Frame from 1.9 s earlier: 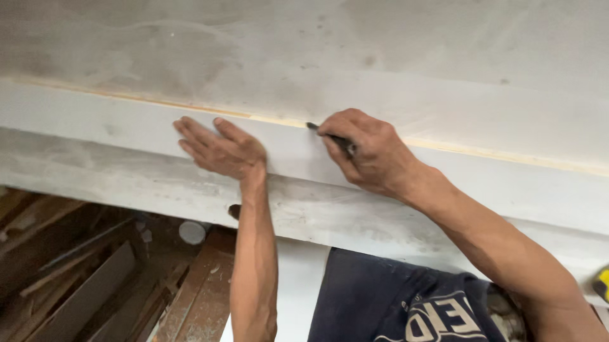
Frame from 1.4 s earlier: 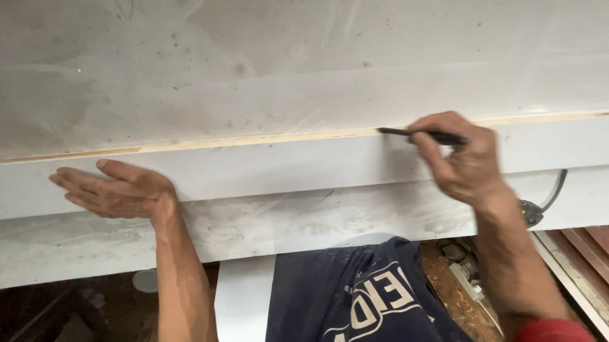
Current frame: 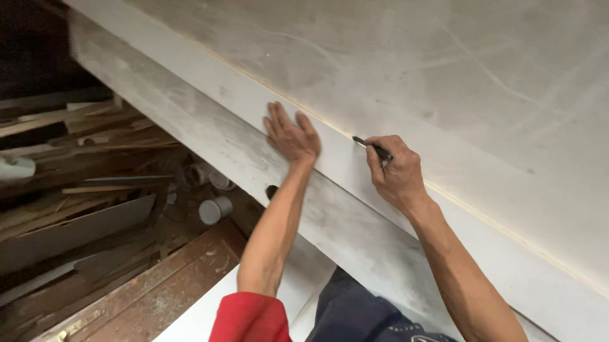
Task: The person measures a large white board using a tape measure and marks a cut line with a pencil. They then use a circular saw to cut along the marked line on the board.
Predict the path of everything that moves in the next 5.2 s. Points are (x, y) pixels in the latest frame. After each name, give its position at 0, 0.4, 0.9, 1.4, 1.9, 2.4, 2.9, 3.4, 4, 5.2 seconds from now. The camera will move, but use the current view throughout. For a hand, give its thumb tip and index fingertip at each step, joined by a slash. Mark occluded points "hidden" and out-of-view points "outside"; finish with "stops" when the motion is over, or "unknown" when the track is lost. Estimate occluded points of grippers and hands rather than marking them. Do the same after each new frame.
black pencil: (373, 147) (293, 92) (217, 47) (166, 15) (234, 62) (371, 144) (400, 260) (423, 314) outside (234, 268)
long narrow white plank: (333, 157) (244, 111) (166, 48) (135, 19) (167, 40) (223, 92) (297, 170) (348, 264) (372, 286) (138, 300)
left hand: (298, 110)/(274, 102) (304, 115)/(275, 104) (190, 44)/(178, 39) (199, 48)/(176, 36) (187, 41)/(175, 37) (228, 63)/(208, 37) (301, 170)/(316, 149) (299, 211)/(312, 187) (319, 237)/(353, 225) (232, 236)/(185, 228)
right hand: (370, 148)/(369, 145) (290, 93)/(292, 89) (210, 48)/(212, 46) (163, 17)/(164, 17) (231, 65)/(229, 59) (362, 131)/(364, 136) (415, 254)/(406, 242) (441, 308)/(434, 308) (496, 338)/(496, 335) (204, 251)/(230, 257)

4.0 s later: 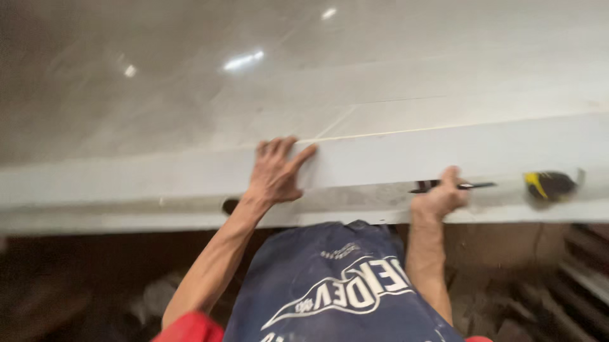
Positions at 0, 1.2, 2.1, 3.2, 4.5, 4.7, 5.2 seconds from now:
black pencil: (453, 187) (233, 177) outside (119, 294) (249, 193) (283, 181) (547, 181)
long narrow white plank: (352, 161) (188, 178) outside outside outside stops
yellow and black tape measure: (549, 186) (549, 186) (549, 186) (549, 186) (549, 186) (549, 186) (562, 191)
left hand: (294, 193)/(312, 150) (213, 230)/(158, 232) outside outside (215, 225)/(212, 221) (249, 215)/(247, 208) (378, 228)/(374, 206)
right hand: (454, 171)/(454, 172) (197, 180)/(224, 175) outside (127, 306)/(136, 296) (240, 200)/(255, 200) (275, 189)/(288, 192) (511, 177)/(534, 188)

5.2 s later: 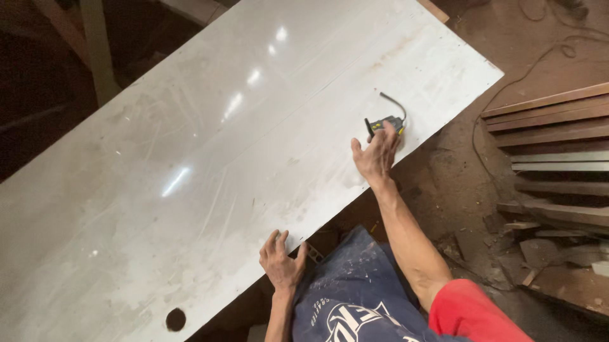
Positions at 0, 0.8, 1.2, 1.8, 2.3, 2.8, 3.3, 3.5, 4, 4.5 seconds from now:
black pencil: (369, 129) (383, 152) (399, 185) (386, 201) (329, 218) (209, 308) outside outside outside hidden
yellow and black tape measure: (388, 127) (374, 157) (384, 191) (373, 229) (331, 256) outside outside outside outside outside
large white board with a round hole: (224, 166) (237, 159) (230, 152) (223, 183) (113, 191) stops
left hand: (302, 246)/(285, 232) (303, 221)/(303, 213) (282, 191)/(283, 192) (295, 221)/(299, 216) (294, 268)/(285, 268) (235, 336)/(235, 330) outside outside outside outside
right hand: (350, 143)/(368, 139) (359, 166)/(373, 150) (371, 204)/(386, 190) (362, 212)/(379, 213) (319, 232)/(319, 233) (210, 328)/(214, 319) outside outside outside outside

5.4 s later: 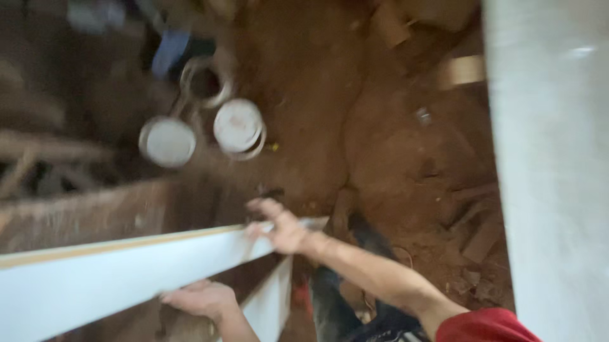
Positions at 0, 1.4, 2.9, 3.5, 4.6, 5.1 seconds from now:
long narrow white plank: (143, 271) outside outside outside outside outside
large white board with a round hole: (557, 181) (557, 181) outside outside outside outside
left hand: (174, 296)/(169, 264) outside/(569, 163) outside outside outside outside
right hand: (253, 230)/(253, 208) outside outside outside outside outside

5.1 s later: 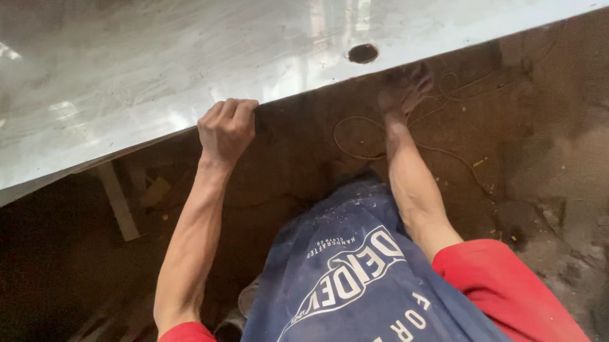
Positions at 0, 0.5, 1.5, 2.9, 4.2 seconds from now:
large white board with a round hole: (228, 48) (215, 48) (266, 24) (249, 33) (248, 32)
metal try square with red handle: (386, 70) (393, 93) (415, 95) (369, 113) (376, 125)
left hand: (243, 100)/(250, 103) (253, 97)/(260, 101) (279, 105)/(282, 103) (268, 98)/(271, 95) (256, 119)/(253, 122)
right hand: (387, 73)/(399, 69) (407, 94)/(400, 104) (432, 100)/(425, 109) (373, 140)/(371, 135) (386, 98)/(385, 98)

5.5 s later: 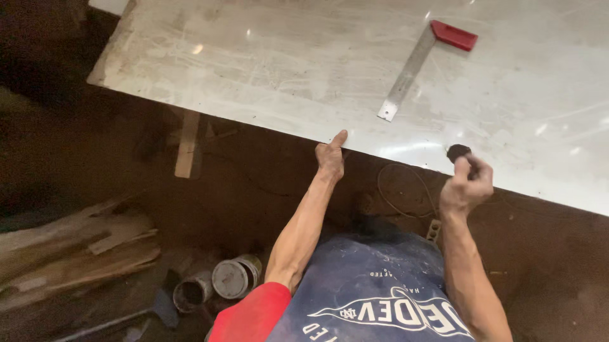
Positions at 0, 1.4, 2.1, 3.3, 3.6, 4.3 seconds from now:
large white board with a round hole: (381, 62) (440, 122) (538, 126) outside stops
left hand: (345, 132)/(345, 131) (308, 149)/(310, 151) (400, 192)/(401, 194) outside outside outside
right hand: (465, 156)/(469, 154) (425, 194)/(419, 197) (486, 227)/(479, 227) outside outside outside

